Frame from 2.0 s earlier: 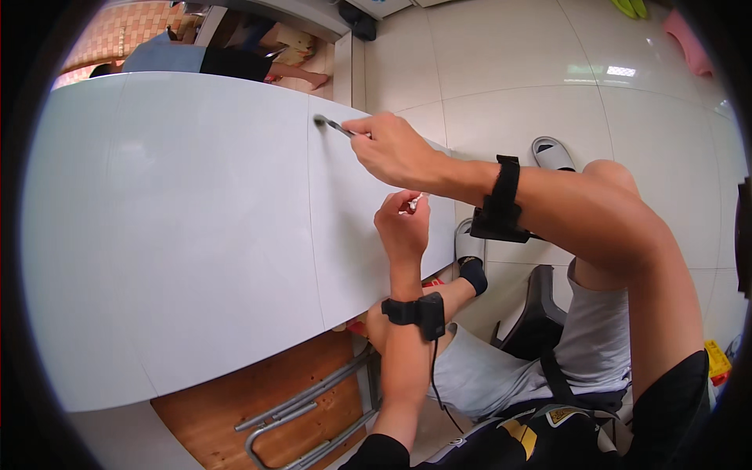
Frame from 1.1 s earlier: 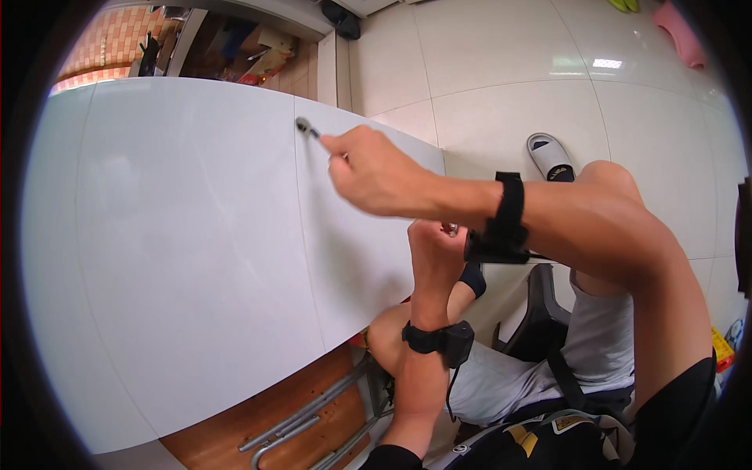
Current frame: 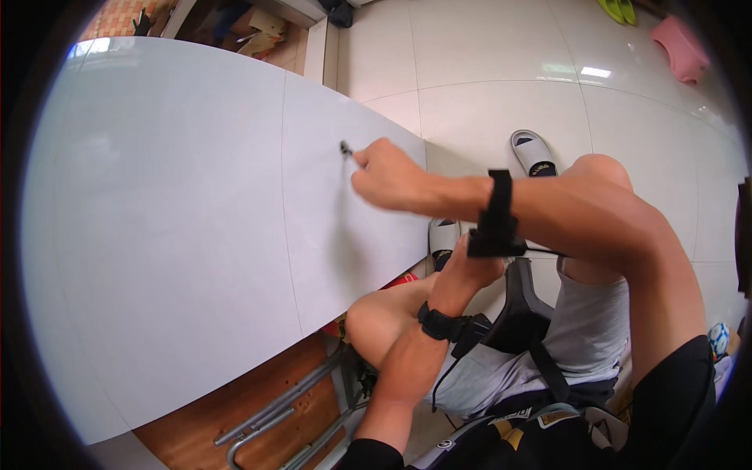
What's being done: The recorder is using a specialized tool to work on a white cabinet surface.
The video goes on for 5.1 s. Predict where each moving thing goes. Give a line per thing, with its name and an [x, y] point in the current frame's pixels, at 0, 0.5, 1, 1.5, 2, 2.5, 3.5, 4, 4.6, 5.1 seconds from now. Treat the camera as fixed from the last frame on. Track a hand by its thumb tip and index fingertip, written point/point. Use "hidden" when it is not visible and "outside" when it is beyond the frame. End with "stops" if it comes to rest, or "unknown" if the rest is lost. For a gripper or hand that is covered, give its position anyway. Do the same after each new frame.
gray toothbrush: [350, 153] [362, 169] [354, 183] [351, 172] [351, 158] [365, 205] [381, 220] hidden hidden [407, 100]
left hand: [495, 257]/[497, 239] [513, 256]/[521, 248] [521, 253]/[525, 249] [521, 247]/[529, 243] [517, 243]/[524, 240] [525, 248]/[537, 241] [533, 262]/[536, 259] [453, 211]/[455, 209] [361, 150]/[360, 153] [377, 178]/[377, 179]
right hand: [358, 180]/[354, 175] [372, 186]/[366, 190] [365, 177]/[370, 182] [364, 169]/[368, 174] [365, 169]/[363, 169] [374, 216]/[378, 216] [386, 229]/[386, 226] [364, 113]/[344, 99] [451, 89]/[454, 89] [425, 116]/[424, 115]

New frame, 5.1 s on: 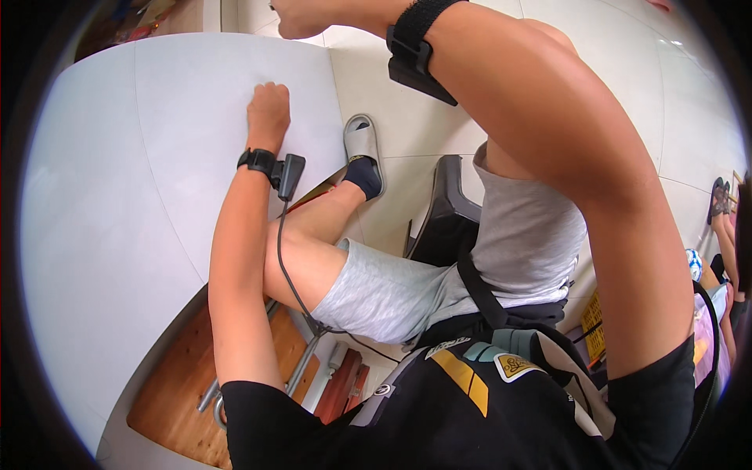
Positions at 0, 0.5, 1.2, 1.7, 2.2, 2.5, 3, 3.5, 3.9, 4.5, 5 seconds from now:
gray toothbrush: [273, 7] [259, 76] [229, 199] [213, 144] [204, 142] [211, 128] [228, 212] [206, 132] [212, 145] [236, 218] [248, 236]
left hand: [276, 93]/[277, 94] [377, 143]/[382, 135] [415, 164]/[419, 151] [430, 173]/[437, 161] [424, 167]/[430, 156] [419, 162]/[422, 158] [365, 142]/[393, 129] [430, 170]/[439, 146] [424, 159]/[439, 148] [417, 142]/[430, 126] [423, 133]/[434, 117]
right hand: [296, 16]/[299, 16] [285, 67]/[300, 67] [257, 172]/[236, 165] [253, 149]/[233, 140] [239, 158]/[243, 158] [240, 142]/[252, 142] [259, 189]/[256, 184] [238, 138]/[238, 131] [249, 147]/[239, 138] [275, 201]/[246, 201] [278, 216]/[257, 218]

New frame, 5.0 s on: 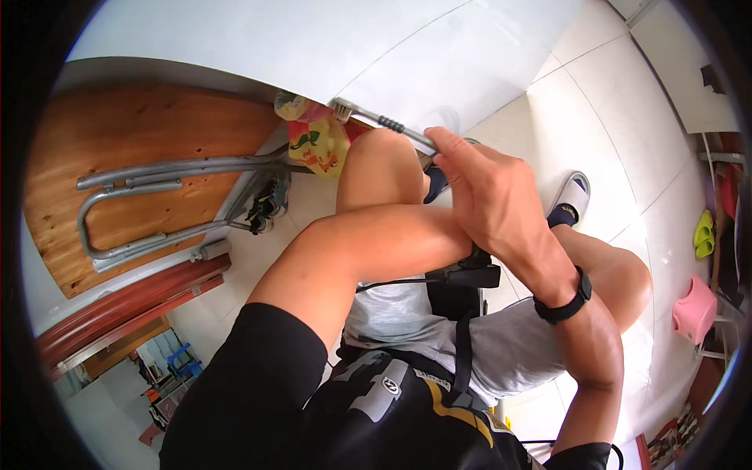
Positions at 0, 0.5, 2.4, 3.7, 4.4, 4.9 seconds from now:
gray toothbrush: [402, 129] [464, 84] [519, 64] [508, 60] [538, 38] [572, 31]
left hand: [537, 236]/[549, 237] [539, 233]/[552, 234] [537, 242]/[551, 243] [515, 242]/[529, 239] [512, 238]/[516, 237] [497, 239]/[507, 237]
right hand: [456, 165]/[439, 139] [485, 134]/[474, 103] [527, 113]/[519, 92] [532, 104]/[525, 93] [554, 84]/[548, 75] [570, 71]/[570, 76]

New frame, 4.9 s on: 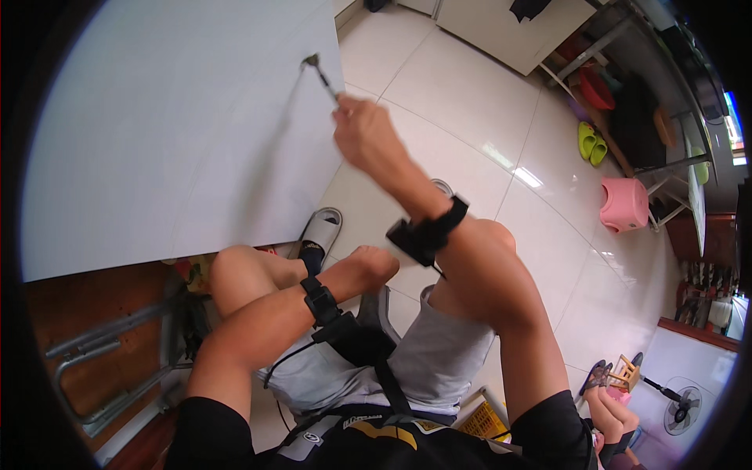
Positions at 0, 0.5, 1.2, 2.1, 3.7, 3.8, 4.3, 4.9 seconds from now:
gray toothbrush: [327, 85] [345, 71] [339, 78] [327, 102] [380, 56] [356, 67] [244, 231] [261, 182]
crumpled white tissue: hidden hidden hidden [352, 198] [274, 114] [244, 166] [218, 321] [222, 299]
left hand: [376, 282]/[384, 275] [379, 279]/[384, 275] [376, 278]/[382, 275] [337, 200]/[344, 197] [268, 127]/[269, 125] [236, 176]/[242, 172] [211, 337]/[209, 327] [228, 309]/[223, 300]
right hand: [338, 120]/[343, 122] [346, 100]/[347, 109] [335, 107]/[332, 98] [339, 132]/[325, 117] [383, 82]/[373, 92] [372, 93]/[365, 104] [272, 221]/[265, 219] [294, 188]/[291, 188]

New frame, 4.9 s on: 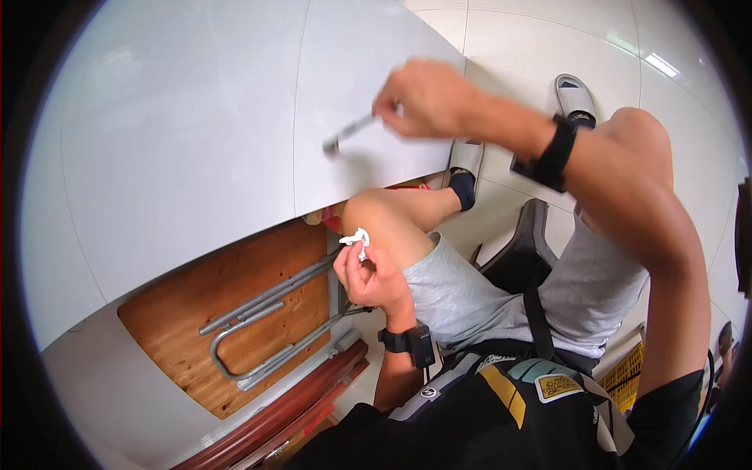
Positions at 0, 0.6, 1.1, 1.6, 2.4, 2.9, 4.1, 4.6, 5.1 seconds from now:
gray toothbrush: [357, 126] [357, 45] [372, 68] [379, 50] outside outside [352, 71] outside outside
crumpled white tissue: [357, 241] [358, 235] [363, 231] [337, 179] [349, 10] hidden hidden [360, 27] hidden
left hand: [365, 249]/[358, 241] [367, 241]/[362, 233] [368, 241]/[363, 233] [344, 193]/[340, 183] [351, 24]/[355, 17] [381, 79]/[382, 84] [414, 117]/[410, 92] [358, 51]/[361, 36] [380, 68]/[383, 54]
right hand: [391, 119]/[391, 120] [395, 58]/[394, 58] [402, 73]/[398, 71] [407, 63]/[419, 73] [420, 7]/[420, 18] [425, 10]/[427, 20] [386, 99]/[396, 103] [407, 2]/[412, 14] outside

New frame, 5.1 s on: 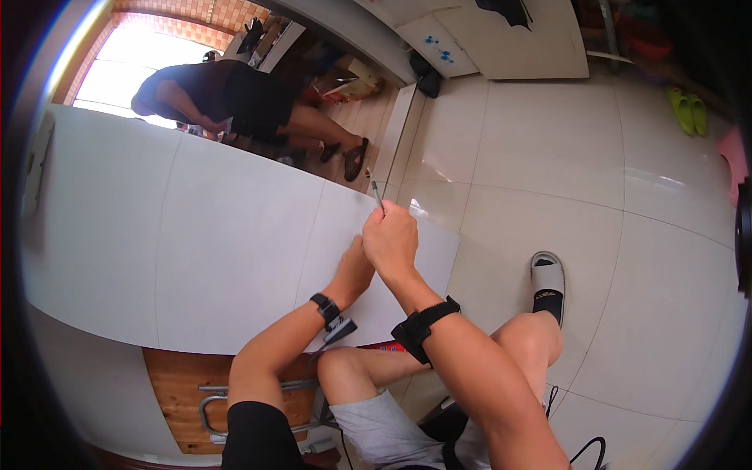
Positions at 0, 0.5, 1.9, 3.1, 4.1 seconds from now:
gray toothbrush: [377, 194] [346, 205] stops
left hand: [372, 259]/[376, 247] [341, 246]/[337, 234] [320, 275]/[322, 272] [311, 252]/[310, 249] [305, 260]/[312, 257]
right hand: [378, 210]/[379, 219] [351, 224]/[350, 235] stops

